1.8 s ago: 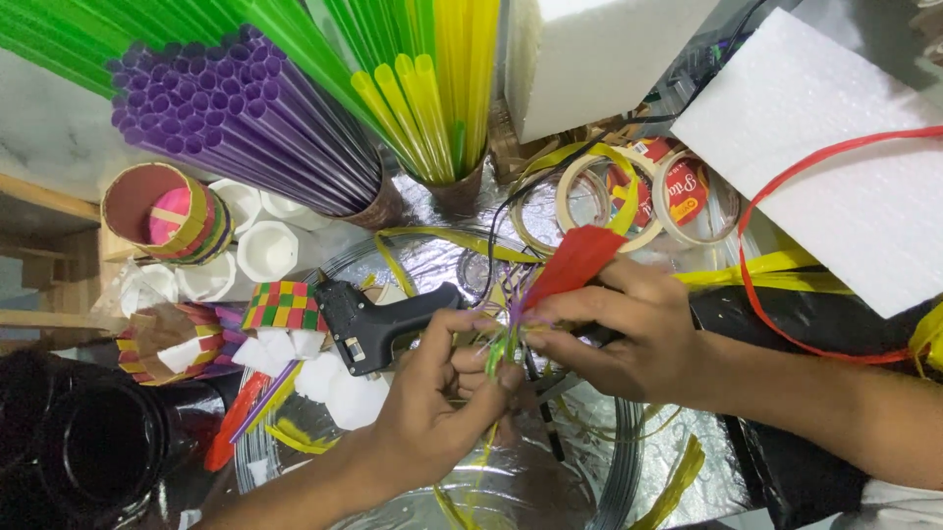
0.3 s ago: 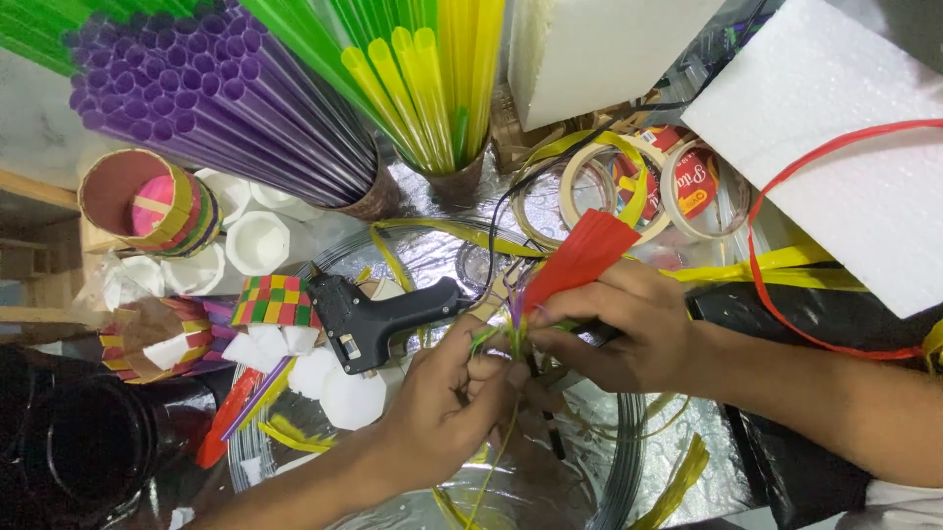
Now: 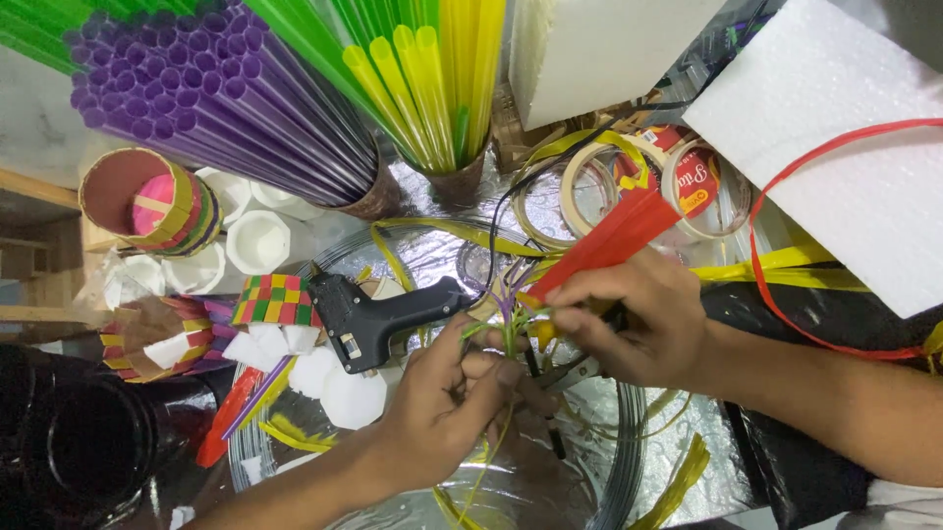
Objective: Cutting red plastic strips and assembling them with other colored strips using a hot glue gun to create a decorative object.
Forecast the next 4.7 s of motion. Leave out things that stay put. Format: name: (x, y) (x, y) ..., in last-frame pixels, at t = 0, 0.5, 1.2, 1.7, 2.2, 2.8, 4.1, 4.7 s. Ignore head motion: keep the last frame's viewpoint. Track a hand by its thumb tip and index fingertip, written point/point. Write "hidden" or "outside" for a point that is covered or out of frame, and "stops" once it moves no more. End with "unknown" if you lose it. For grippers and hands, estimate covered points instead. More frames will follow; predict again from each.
purple and green plastic flower: (510, 324) (506, 316) (514, 316) (477, 293) (488, 306) (481, 301) (421, 301) (452, 321)
red plastic strip: (607, 243) (627, 226) (615, 246) (592, 305) (573, 383) (579, 340) (495, 305) (529, 333)
left hand: (513, 366)/(508, 362) (499, 357)/(520, 345) (496, 360)/(521, 354) (479, 339)/(495, 322) (488, 346)/(476, 347) (491, 341)/(489, 338) (477, 336)/(478, 342) (509, 356)/(502, 361)
right hand: (559, 318)/(554, 302) (571, 319)/(564, 284) (576, 320)/(561, 298) (567, 331)/(564, 344) (548, 351)/(539, 324) (535, 343)/(531, 328) (534, 321)/(529, 320) (524, 341)/(516, 332)

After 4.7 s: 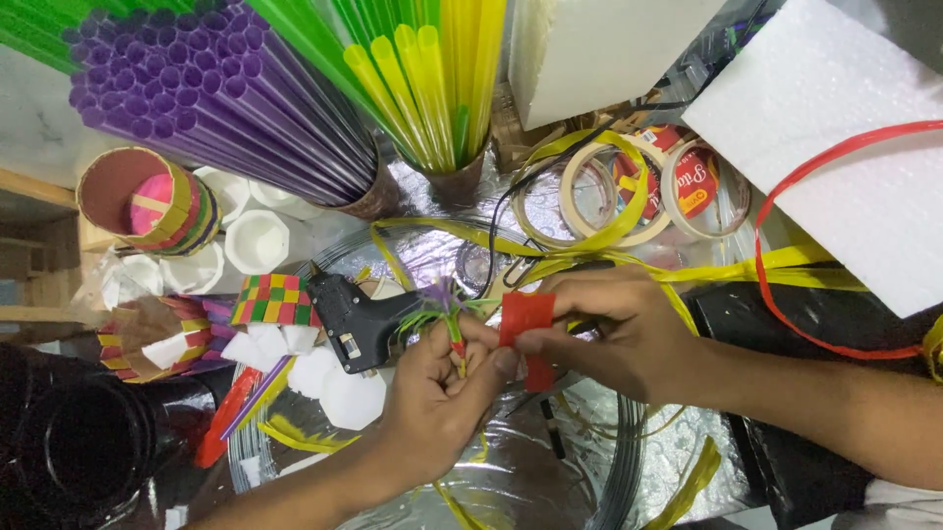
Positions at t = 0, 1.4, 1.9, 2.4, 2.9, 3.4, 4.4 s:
purple and green plastic flower: (451, 321) (417, 325) (461, 315) (501, 313) (507, 313) (493, 311) (495, 313)
red plastic strip: (528, 333) (483, 325) (539, 315) (537, 324) (546, 297) (536, 295) (546, 297)
left hand: (508, 356)/(501, 361) (487, 358)/(484, 387) (487, 346)/(495, 353) (505, 352)/(522, 368) (501, 343)/(515, 376) (498, 344)/(480, 353) (495, 344)/(488, 366)
right hand: (523, 341)/(515, 332) (623, 204)/(619, 184) (528, 339)/(526, 332) (522, 338)/(527, 320) (524, 325)/(529, 300) (522, 337)/(537, 311) (521, 342)/(534, 316)

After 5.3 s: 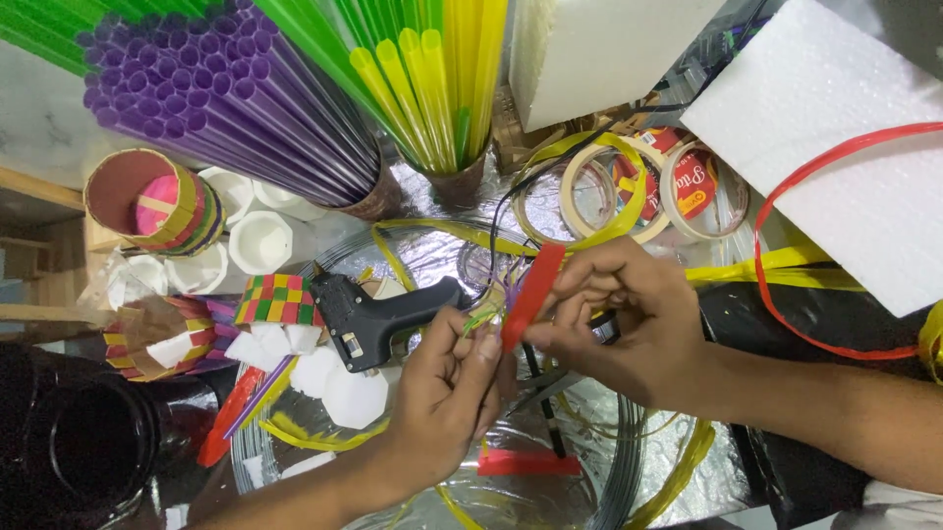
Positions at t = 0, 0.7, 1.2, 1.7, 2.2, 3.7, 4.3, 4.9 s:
purple and green plastic flower: (489, 312) (485, 320) (490, 319) (544, 316) (514, 312) (285, 302) (130, 296) (464, 281)
red plastic strip: (532, 294) (532, 298) (534, 297) (527, 294) (538, 305) (470, 456) stops
black hot glue gun: (368, 318) (368, 318) (368, 318) (368, 318) (368, 318) (368, 318) (403, 353) (565, 363)
left hand: (491, 341)/(482, 369) (493, 348)/(489, 374) (497, 349)/(495, 373) (501, 358)/(511, 373) (502, 365)/(516, 369) (316, 358)/(324, 343) (202, 365)/(188, 354) (450, 328)/(459, 323)
right hand: (531, 340)/(559, 296) (517, 340)/(536, 344) (525, 340)/(536, 339) (521, 348)/(543, 347) (526, 358)/(530, 342) (428, 337)/(381, 295) (453, 336)/(426, 302) (558, 333)/(537, 322)

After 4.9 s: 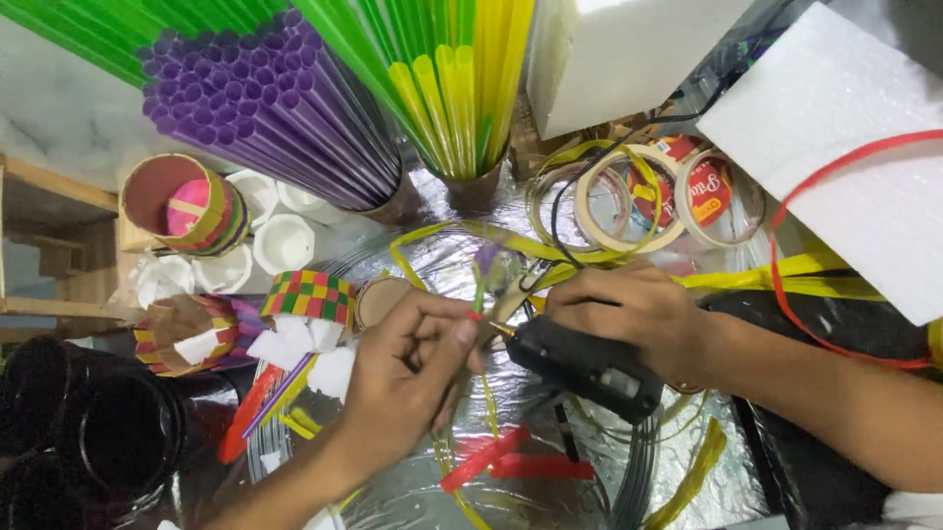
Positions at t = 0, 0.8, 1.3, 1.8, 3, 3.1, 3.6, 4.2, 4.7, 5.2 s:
purple and green plastic flower: (482, 286) (493, 294) (499, 295) (501, 296) (495, 294) (495, 293) (495, 293) (495, 297) (499, 300) (493, 293)
black hot glue gun: (582, 365) (579, 342) (593, 359) (581, 334) (581, 331) (581, 329) (572, 334) stops
left hand: (468, 331)/(476, 326) (477, 336)/(478, 330) (480, 336)/(481, 330) stops
right hand: (574, 337)/(552, 327) (583, 319)/(567, 322) (615, 314)/(588, 320) (579, 311)/(574, 311) (578, 308)/(575, 314) (580, 311)/(573, 309) (574, 318)/(565, 314) stops

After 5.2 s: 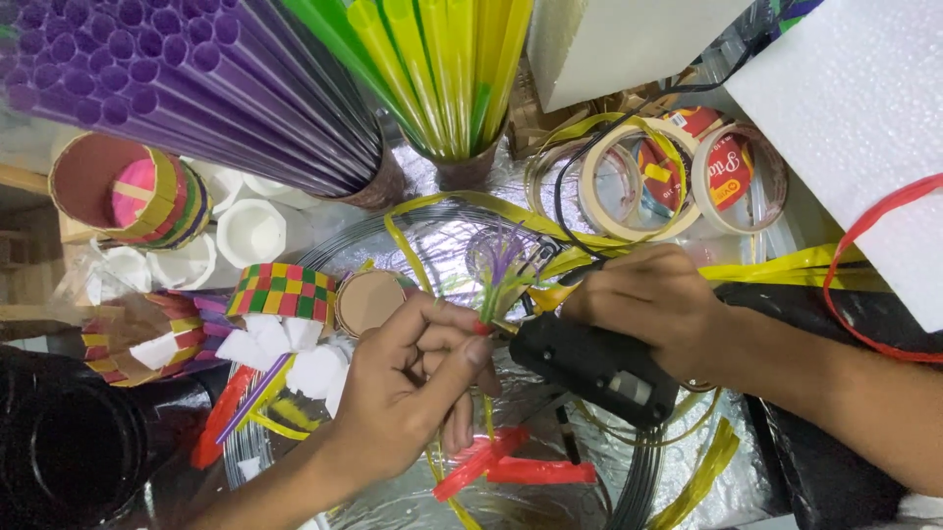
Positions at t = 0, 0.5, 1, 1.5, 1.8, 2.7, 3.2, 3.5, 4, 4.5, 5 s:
purple and green plastic flower: (491, 291) (492, 291) (395, 278) (458, 294) (396, 275) (305, 308) (232, 296) (351, 286) (464, 277) (456, 316) (440, 299)
red plastic strip: (479, 464) (479, 464) (479, 464) (479, 464) (479, 464) (479, 464) (474, 475) (507, 423) (580, 307) (573, 302) (536, 338)
black hot glue gun: (592, 368) (596, 368) (563, 394) (570, 419) (572, 392) (385, 313) (368, 299) stops
left hand: (480, 347)/(482, 337) (478, 348)/(482, 341) (412, 346)/(405, 329) (458, 356)/(447, 348) (415, 347)/(406, 337) (351, 373)/(337, 371) (303, 363)/(282, 349) (396, 360)/(375, 333) (493, 337)/(500, 324) (514, 366)/(517, 368) (508, 358)/(506, 344)
right hand: (583, 332)/(574, 319) (584, 334)/(580, 325) (567, 346)/(564, 331) (589, 358)/(556, 339) (575, 350)/(556, 330) (466, 354)/(460, 345) (500, 443)/(503, 446) (531, 437)/(517, 437) (539, 356)/(558, 322) (541, 344)/(534, 331) (521, 383)/(521, 362)

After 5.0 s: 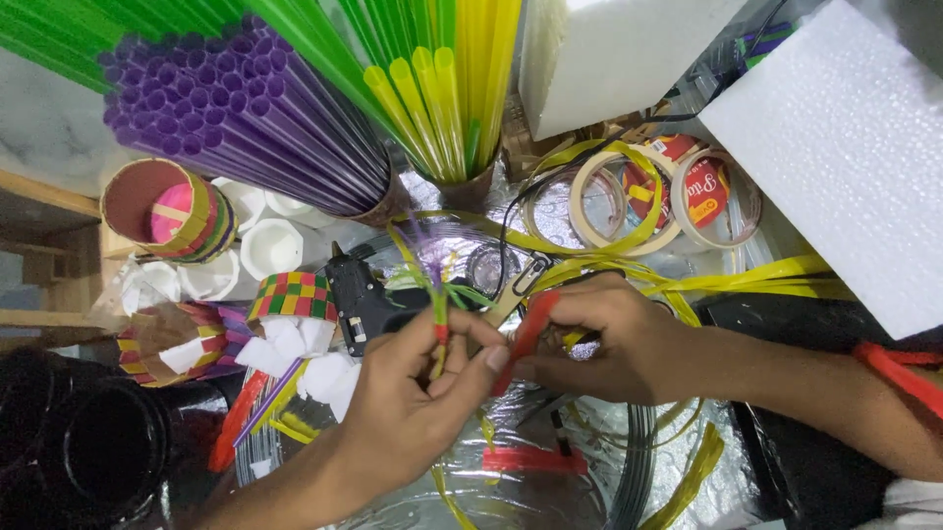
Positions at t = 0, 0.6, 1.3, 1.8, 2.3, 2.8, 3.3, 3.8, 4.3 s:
purple and green plastic flower: (439, 302) (430, 312) (488, 291) (498, 292) (500, 297) stops
red plastic strip: (526, 337) (516, 395) (547, 412) stops
red plastic strip: (533, 459) (533, 459) (503, 465) (561, 311) (563, 305) (552, 298) (548, 289) (537, 293) (538, 294)
left hand: (500, 355)/(499, 343) (495, 377)/(489, 379) (470, 334)/(489, 362) (491, 332)/(493, 356) (500, 340)/(501, 354) (504, 343)/(507, 353) (500, 335)/(507, 372) (498, 335)/(501, 361) (497, 333)/(494, 368)
right hand: (513, 378)/(513, 360) (533, 438)/(551, 450) (516, 454)/(512, 449) (547, 318)/(548, 303) (539, 320)/(535, 301) (533, 315)/(527, 297) (531, 321)/(531, 296) (522, 337)/(523, 310) (526, 334)/(538, 311)

